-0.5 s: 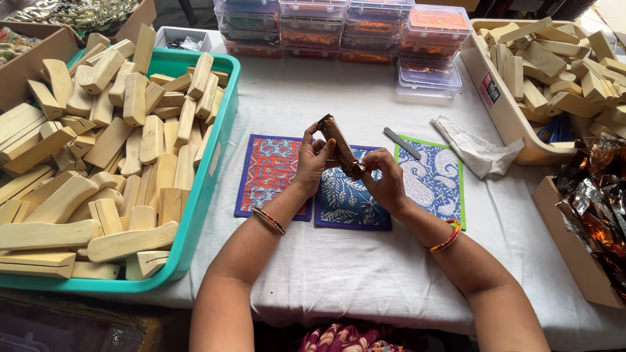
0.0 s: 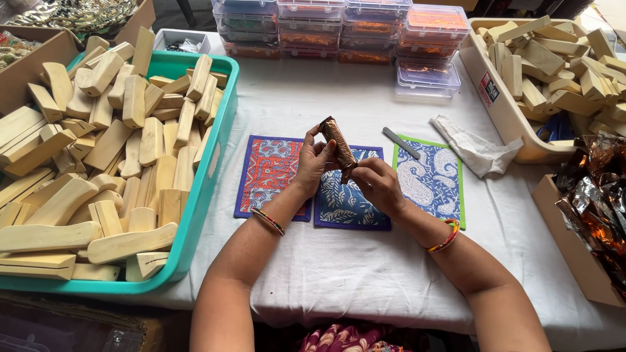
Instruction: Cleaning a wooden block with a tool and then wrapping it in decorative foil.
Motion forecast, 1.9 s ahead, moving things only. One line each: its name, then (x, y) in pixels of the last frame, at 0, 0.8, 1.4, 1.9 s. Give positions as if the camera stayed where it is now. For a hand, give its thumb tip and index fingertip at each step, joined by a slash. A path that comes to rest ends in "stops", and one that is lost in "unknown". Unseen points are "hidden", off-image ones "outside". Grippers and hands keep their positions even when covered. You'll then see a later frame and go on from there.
copper foil-wrapped wooden block: (338, 148) (336, 143) (352, 163) (352, 165)
left hand: (333, 142)/(325, 126) (329, 140)/(323, 127) (346, 158)/(348, 142) (349, 157)/(350, 141)
right hand: (349, 176)/(349, 171) (347, 177)/(349, 170) (350, 196)/(368, 128) (351, 198)/(365, 132)

